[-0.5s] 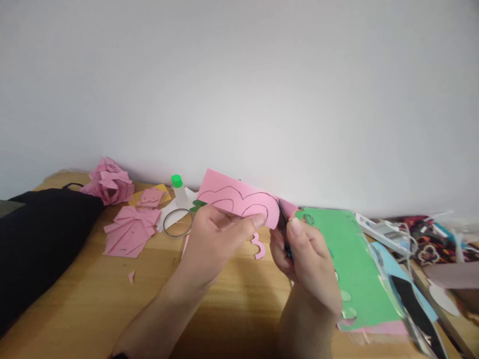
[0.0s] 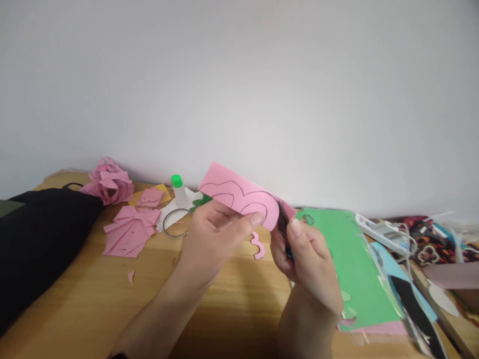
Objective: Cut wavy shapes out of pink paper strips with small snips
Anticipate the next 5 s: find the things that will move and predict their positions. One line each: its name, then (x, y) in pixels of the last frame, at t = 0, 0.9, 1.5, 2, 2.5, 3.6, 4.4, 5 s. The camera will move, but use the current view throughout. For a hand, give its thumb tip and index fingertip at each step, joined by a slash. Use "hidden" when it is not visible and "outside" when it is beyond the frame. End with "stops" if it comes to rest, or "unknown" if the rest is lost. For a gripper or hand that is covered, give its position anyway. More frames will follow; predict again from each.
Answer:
pink paper strip with drawn wavy lines: (241, 194) (241, 189) (236, 185) (221, 176) (227, 179) (236, 192) stops
small black snips: (284, 228) (284, 227) (283, 228) (283, 239) (284, 236) (278, 230) (275, 227) (275, 227)
left hand: (261, 211)/(265, 210) (258, 209)/(252, 219) (256, 204)/(249, 212) (241, 193)/(233, 207) (246, 201)/(237, 210) (255, 207)/(249, 220) (260, 208)/(250, 224) (260, 209)/(249, 224)
right hand: (288, 219)/(286, 257) (287, 215)/(280, 251) (286, 216)/(278, 250) (290, 221)/(261, 236) (289, 218)/(253, 204) (285, 214)/(275, 256) (282, 216)/(273, 251) (283, 216)/(271, 251)

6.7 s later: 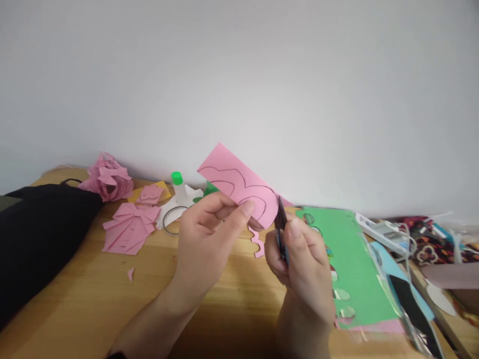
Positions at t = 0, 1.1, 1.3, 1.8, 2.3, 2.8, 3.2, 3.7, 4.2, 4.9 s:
pink paper strip with drawn wavy lines: (241, 185) (240, 184) (243, 187) (246, 187) (245, 187) (247, 186) (246, 188) (243, 190) (244, 190) (249, 195)
left hand: (252, 202)/(250, 218) (245, 199)/(246, 225) (246, 203)/(250, 229) (248, 203)/(250, 226) (246, 203)/(245, 227) (249, 200)/(247, 224) (251, 199)/(251, 227) (262, 212)/(248, 245) (261, 216)/(243, 251) (265, 218)/(247, 251)
right hand: (289, 219)/(272, 251) (286, 220)/(267, 241) (286, 221)/(275, 250) (286, 221)/(279, 252) (284, 221)/(274, 251) (284, 221)/(269, 244) (283, 220)/(270, 246) (282, 218)/(269, 246) (283, 220)/(270, 248) (283, 221)/(273, 253)

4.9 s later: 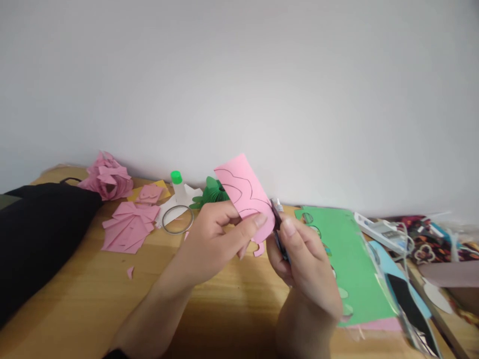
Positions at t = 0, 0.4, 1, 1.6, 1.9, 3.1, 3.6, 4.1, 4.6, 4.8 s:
pink paper strip with drawn wavy lines: (248, 193) (250, 191) (253, 191) (256, 194) (256, 195) (260, 195) (261, 197) (264, 201) stops
left hand: (264, 216)/(245, 249) (259, 211)/(258, 239) (255, 208)/(257, 235) (253, 213)/(249, 241) (254, 213)/(251, 240) (251, 210)/(254, 238) (251, 212)/(252, 243) (257, 214)/(257, 242) stops
right hand: (281, 220)/(271, 252) (282, 221)/(266, 248) (279, 223)/(263, 246) (276, 224)/(263, 248) (276, 225)/(264, 248) (277, 222)/(265, 249) (277, 225)/(270, 254) (275, 225)/(271, 255) (275, 226)/(269, 254) (275, 227)/(263, 252)

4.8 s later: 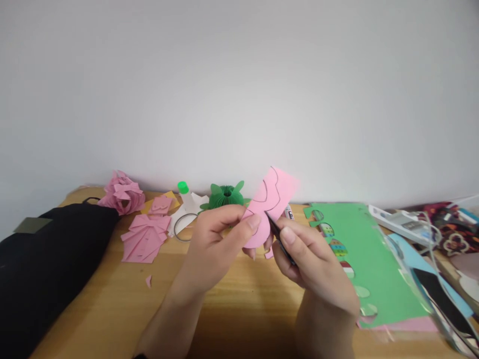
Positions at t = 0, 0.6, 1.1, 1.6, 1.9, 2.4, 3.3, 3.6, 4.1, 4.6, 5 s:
pink paper strip with drawn wavy lines: (267, 205) (266, 209) (264, 210) (247, 194) (232, 193) (255, 203) (274, 216) (274, 213) stops
small black snips: (277, 232) (277, 234) (275, 237) (284, 234) (285, 233) (297, 228) (292, 252) (288, 249) (285, 246) stops
left hand: (258, 216)/(262, 248) (254, 216)/(258, 244) (254, 213)/(257, 237) (238, 195)/(242, 204) (235, 192)/(239, 201) (252, 204)/(244, 221) (269, 216)/(269, 238) (269, 213)/(266, 235) (267, 213)/(266, 234) stops
right hand: (278, 229)/(269, 253) (278, 232)/(266, 255) (275, 235)/(268, 256) (292, 230)/(260, 229) (292, 228)/(256, 216) (302, 216)/(265, 208) (284, 222)/(268, 248) (284, 220)/(269, 251) (283, 222)/(268, 246) (287, 220)/(272, 245) (288, 220)/(276, 243)

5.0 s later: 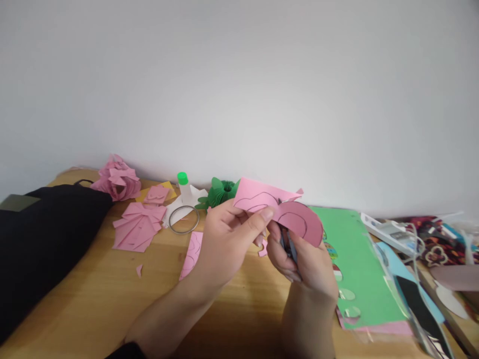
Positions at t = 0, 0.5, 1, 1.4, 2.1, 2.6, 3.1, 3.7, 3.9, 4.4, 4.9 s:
left hand: (272, 208)/(271, 227) (266, 207)/(263, 228) (269, 207)/(268, 225) (269, 209)/(268, 224) (268, 209)/(268, 226) (265, 207)/(263, 231) (267, 212)/(259, 236) (267, 214)/(264, 230) (268, 214)/(261, 234) stops
right hand: (291, 218)/(276, 240) (291, 221)/(272, 241) (289, 219)/(274, 240) (289, 220)/(273, 241) (287, 219)/(274, 240) (284, 220)/(270, 241) (275, 222)/(272, 243) (282, 219)/(277, 246) (282, 222)/(282, 252) stops

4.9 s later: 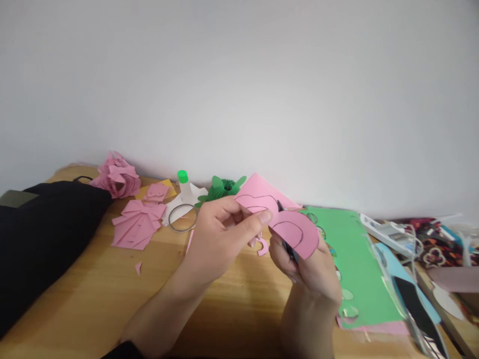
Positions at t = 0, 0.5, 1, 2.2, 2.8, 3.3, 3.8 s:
pink paper strip with drawn wavy lines: (275, 211) (276, 213) (276, 214) (274, 218) (274, 218) (272, 221) (271, 222)
small black snips: (288, 249) (283, 210) (283, 210) (283, 213) (283, 215) (281, 217) (280, 218)
right hand: (281, 224)/(282, 253) (280, 225)/(288, 256) (279, 225)/(292, 264) (282, 225)/(282, 248) (282, 226)/(282, 250) (286, 227)/(271, 246) (287, 221)/(280, 249)

